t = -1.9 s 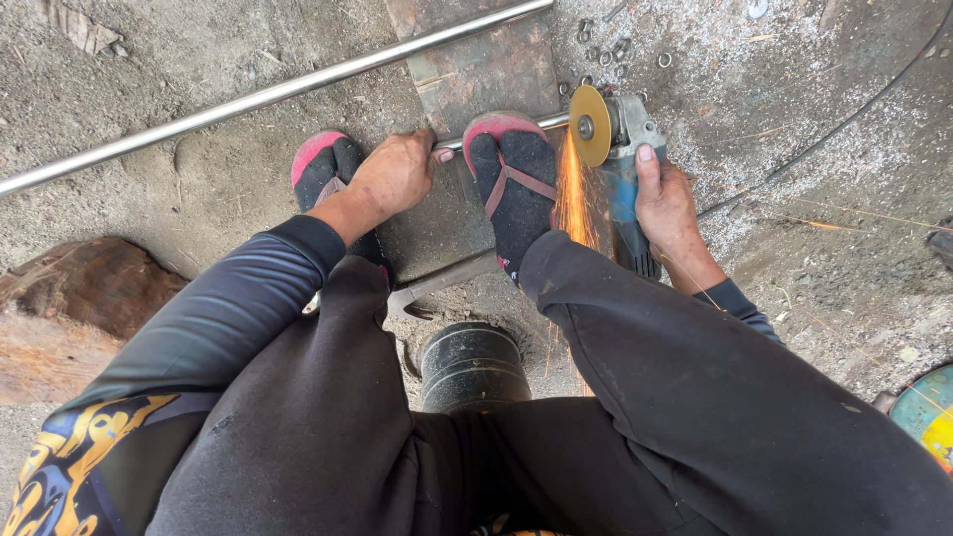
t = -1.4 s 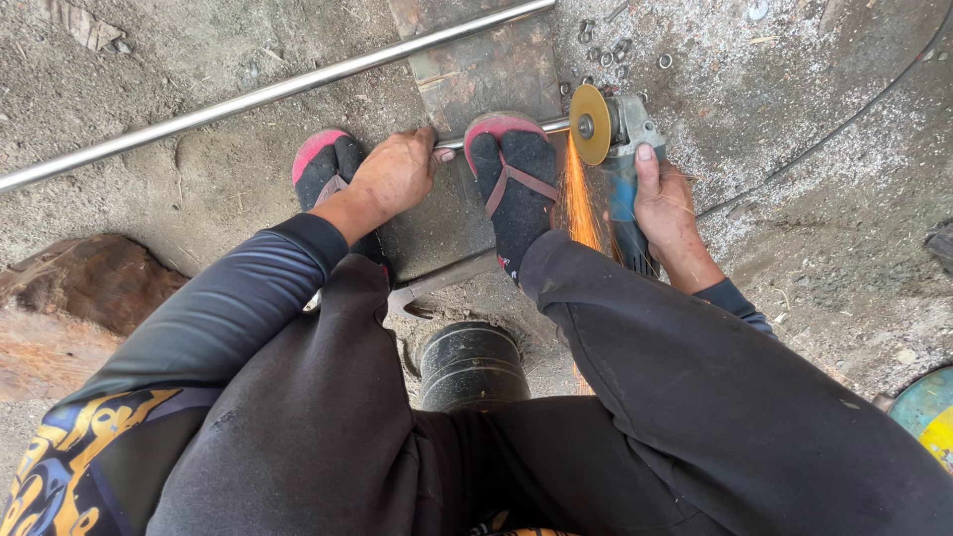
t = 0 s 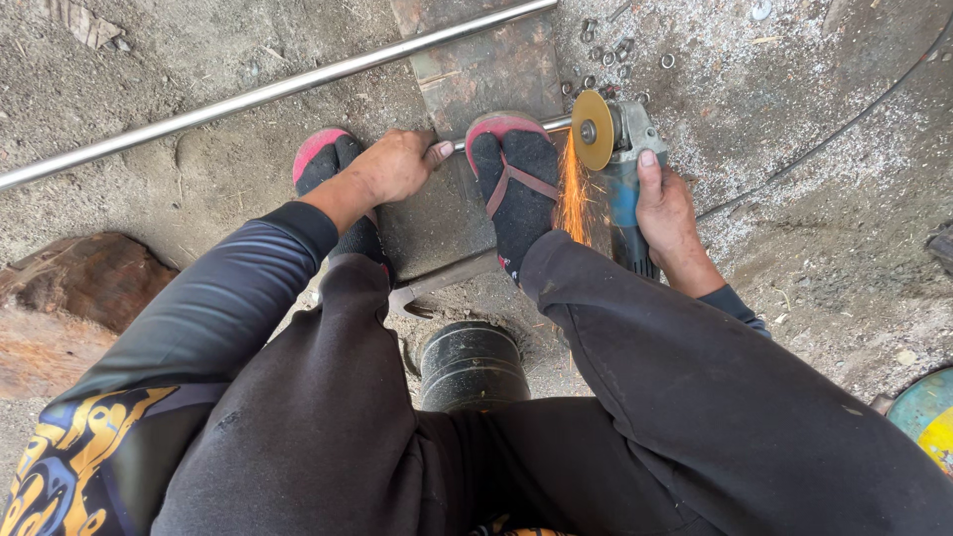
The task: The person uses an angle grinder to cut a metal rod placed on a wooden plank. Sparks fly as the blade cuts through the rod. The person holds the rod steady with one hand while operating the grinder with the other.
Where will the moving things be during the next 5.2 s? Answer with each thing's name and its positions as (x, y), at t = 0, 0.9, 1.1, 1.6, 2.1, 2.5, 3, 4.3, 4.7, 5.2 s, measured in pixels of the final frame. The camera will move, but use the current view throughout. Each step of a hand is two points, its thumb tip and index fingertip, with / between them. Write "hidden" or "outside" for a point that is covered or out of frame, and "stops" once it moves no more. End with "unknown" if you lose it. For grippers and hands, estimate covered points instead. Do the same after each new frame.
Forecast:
left hand: (452, 145)/(434, 149) (451, 152)/(433, 151) (451, 157)/(430, 154) (453, 160)/(432, 154) (452, 150)/(433, 152) (453, 154)/(432, 153) (454, 154)/(432, 154) (450, 153)/(428, 153) (445, 156)/(427, 151) (436, 163)/(426, 148)

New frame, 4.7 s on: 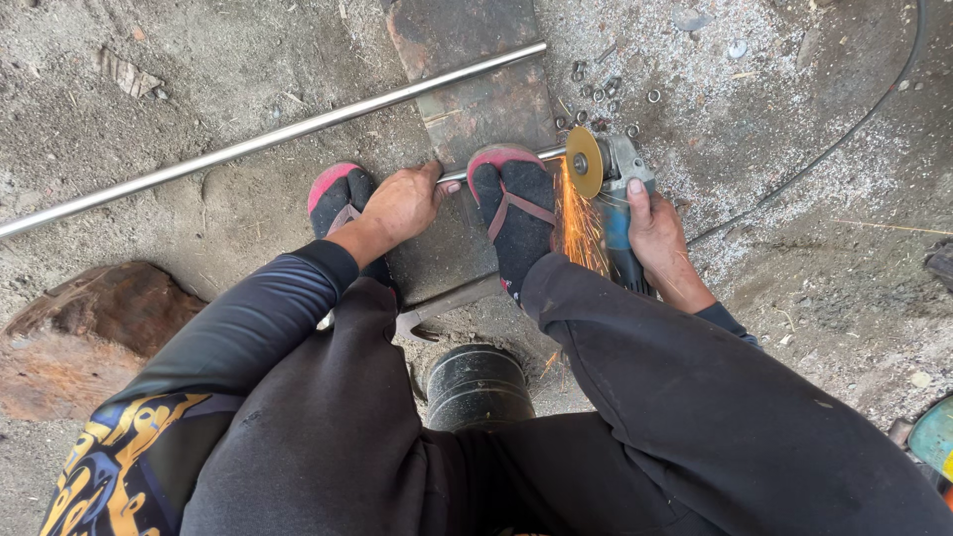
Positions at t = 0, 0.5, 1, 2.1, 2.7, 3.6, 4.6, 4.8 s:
right hand: (638, 186)/(621, 212) (636, 185)/(623, 204) (636, 184)/(622, 208) (643, 182)/(625, 198) stops

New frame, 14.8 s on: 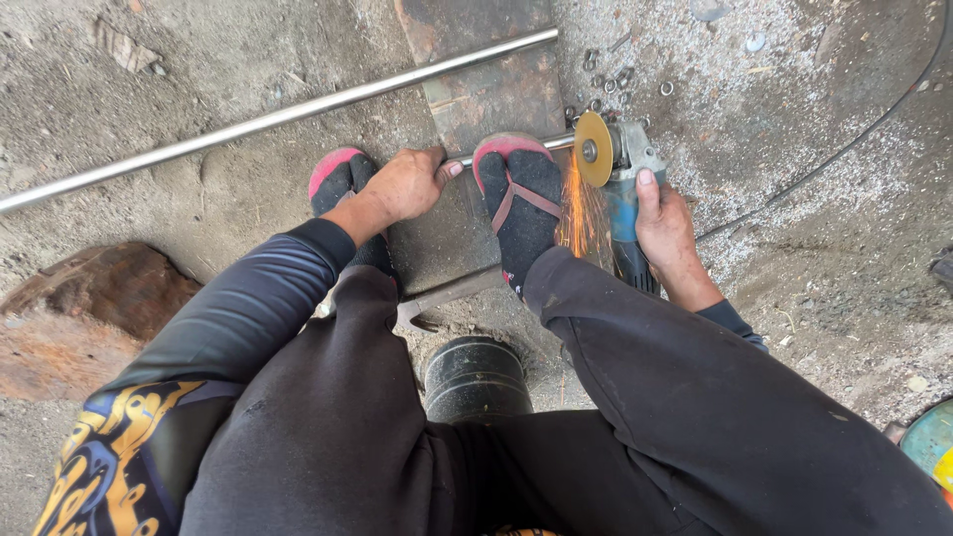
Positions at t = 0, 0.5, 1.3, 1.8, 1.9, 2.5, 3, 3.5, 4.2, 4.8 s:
blue angle grinder with yellow disc: (624, 185) (608, 354) (630, 216) (631, 182) (628, 181) (632, 178) (618, 224) (623, 199) (624, 180) (624, 186)
short steel rod: (468, 161) (476, 343) (473, 199) (469, 157) (469, 157) (471, 158) (467, 207) (465, 179) (464, 159) (466, 160)
left hand: (456, 166)/(438, 167) (467, 346)/(452, 343) (465, 202)/(450, 199) (459, 166)/(439, 163) (459, 166)/(440, 162) (461, 160)/(440, 165) (460, 208)/(442, 212) (455, 180)/(438, 186) (456, 164)/(437, 165) (458, 164)/(437, 165)
right hand: (645, 170)/(639, 194) (623, 345)/(619, 361) (648, 199)/(650, 218) (654, 167)/(648, 182) (651, 168)/(647, 186) (654, 163)/(646, 193) (640, 211)/(630, 238) (643, 183)/(640, 207) (648, 167)/(635, 192) (646, 172)/(638, 194)

